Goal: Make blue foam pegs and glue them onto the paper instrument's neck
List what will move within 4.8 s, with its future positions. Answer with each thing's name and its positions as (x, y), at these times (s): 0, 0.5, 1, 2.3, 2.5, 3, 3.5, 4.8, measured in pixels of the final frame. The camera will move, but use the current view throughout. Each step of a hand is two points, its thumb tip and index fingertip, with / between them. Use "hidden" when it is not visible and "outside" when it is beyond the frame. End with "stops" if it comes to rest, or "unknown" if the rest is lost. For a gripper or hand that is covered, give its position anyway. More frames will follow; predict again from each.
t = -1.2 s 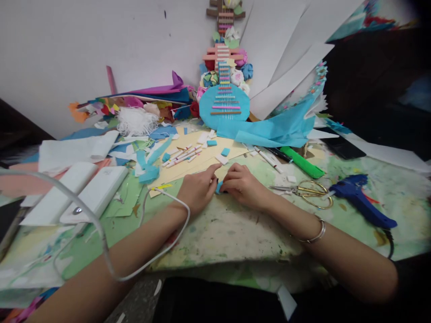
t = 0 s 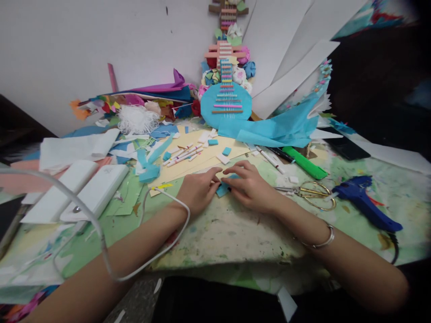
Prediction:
blue paper-wrapped foam piece: (224, 188) (227, 187) (227, 186) (227, 184) (228, 183) (230, 185) (231, 188) (232, 183)
left hand: (218, 183)/(223, 171) (221, 192)/(226, 183) (222, 195)/(226, 182) (223, 183)/(226, 179) (224, 184)/(225, 177) (226, 190)/(223, 184) (229, 193)/(221, 178) (230, 190)/(221, 174)
right hand: (232, 188)/(220, 183) (235, 187)/(228, 183) (247, 190)/(226, 175) (234, 182)/(228, 181) (233, 180)/(229, 181) (233, 181)/(229, 184) (230, 184)/(227, 186) (228, 186)/(221, 179)

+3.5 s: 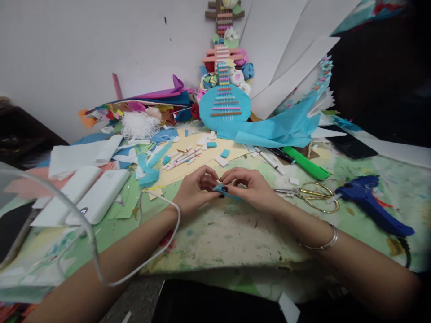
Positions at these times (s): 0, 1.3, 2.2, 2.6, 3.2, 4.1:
blue paper-wrapped foam piece: (226, 191) (227, 186) (221, 180) (220, 177) (220, 179) (208, 171)
left hand: (225, 196)/(217, 181) (225, 193)/(217, 177) (221, 186)/(215, 178) (217, 181)/(211, 179) (223, 185)/(221, 184) (209, 173)/(202, 165)
right hand: (225, 187)/(222, 188) (223, 189)/(216, 182) (225, 186)/(225, 183) (225, 186)/(227, 185) (227, 184)/(227, 183) (366, 116)/(368, 110)

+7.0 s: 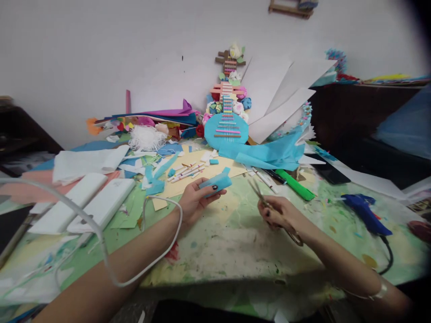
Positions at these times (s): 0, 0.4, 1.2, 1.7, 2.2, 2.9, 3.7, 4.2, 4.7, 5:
gold-handled scissors: (271, 210) (242, 206) (240, 206) (239, 206) (239, 206) (239, 205) (242, 207) stops
small blue foam offcut: hidden hidden hidden hidden (228, 183) hidden hidden (234, 192) stops
left hand: (219, 187)/(211, 185) (218, 187)/(210, 187) (221, 190)/(216, 189) (221, 190)/(214, 189) (221, 190)/(214, 190) (222, 191)/(215, 189) (220, 190)/(219, 187) (225, 195)/(221, 187) (225, 196)/(221, 189) (225, 195)/(223, 190)
right hand: (261, 211)/(264, 215) (228, 207)/(237, 212) (225, 209)/(235, 212) (224, 209)/(238, 214) (224, 209)/(240, 216) (224, 208)/(241, 217) (228, 210)/(239, 216) (229, 212)/(241, 218) (228, 213)/(249, 219) (229, 213)/(250, 219)

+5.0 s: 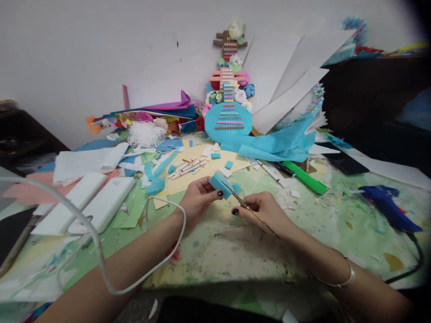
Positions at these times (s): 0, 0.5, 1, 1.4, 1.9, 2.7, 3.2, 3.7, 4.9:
gold-handled scissors: (247, 207) (246, 209) (247, 210) (246, 207) (242, 207) (241, 207) (242, 207) (249, 195) (241, 205)
blue paper-wrapped foam piece: (221, 185) (224, 190) (225, 192) (227, 189) (227, 190) (229, 191) (229, 191) (225, 189) (223, 189)
left hand: (226, 193)/(225, 187) (230, 199)/(227, 192) (231, 200)/(227, 193) (232, 197)/(228, 189) (229, 190)/(229, 186) (230, 193)/(232, 185) (230, 194)/(233, 186) (226, 191)/(225, 178) (227, 190)/(224, 180)
right hand: (231, 211)/(255, 217) (230, 213)/(245, 220) (230, 214)/(251, 220) (230, 209)/(250, 217) (227, 211)/(246, 217) (227, 210)/(243, 217) (226, 211)/(245, 219) (237, 196)/(253, 206) (234, 211)/(232, 197)

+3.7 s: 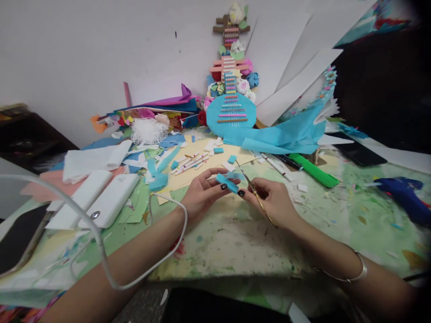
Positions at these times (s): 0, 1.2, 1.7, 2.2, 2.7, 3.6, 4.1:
gold-handled scissors: (253, 189) (244, 199) (246, 199) (252, 188) (252, 187) (251, 194) (246, 195)
thin blue paper strip: hidden hidden hidden (236, 194) (235, 199) (232, 210) (232, 210)
left hand: (229, 186)/(227, 173) (229, 185)/(226, 175) (228, 185)/(226, 176) (228, 187)/(225, 174) (231, 187)/(229, 185) (228, 185)/(225, 184) (230, 184)/(231, 187)
right hand: (240, 191)/(257, 201) (237, 206)/(235, 192) (238, 203)/(240, 200) (243, 192)/(245, 188) (243, 194)/(242, 185) (239, 203)/(247, 205) (236, 207)/(244, 205)

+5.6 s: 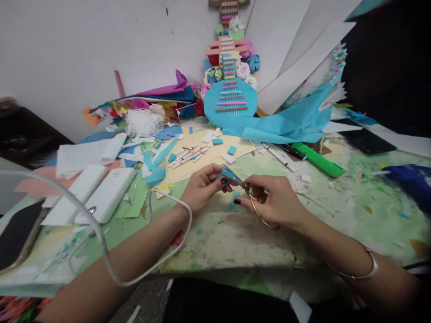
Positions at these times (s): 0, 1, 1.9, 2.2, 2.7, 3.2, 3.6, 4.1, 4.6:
gold-handled scissors: (248, 188) (249, 189) (250, 189) (260, 176) (258, 170) stops
blue paper-wrapped foam piece: (227, 177) (228, 178) (227, 178) (228, 179) (230, 182) (231, 183) stops
left hand: (231, 179)/(229, 176) (231, 180)/(229, 179) (231, 180)/(230, 181) (233, 182)/(234, 179) (233, 186)/(236, 180) (236, 186)/(237, 182) (236, 187)/(239, 182) (235, 186)/(239, 181) (231, 186)/(241, 181)
right hand: (237, 200)/(247, 195) (237, 199)/(248, 197) (241, 196)/(256, 201) (255, 181)/(261, 182) (253, 188)/(242, 189) (249, 194)/(236, 195) (249, 194)/(237, 194) (250, 191)/(239, 193) (248, 190)/(239, 190)

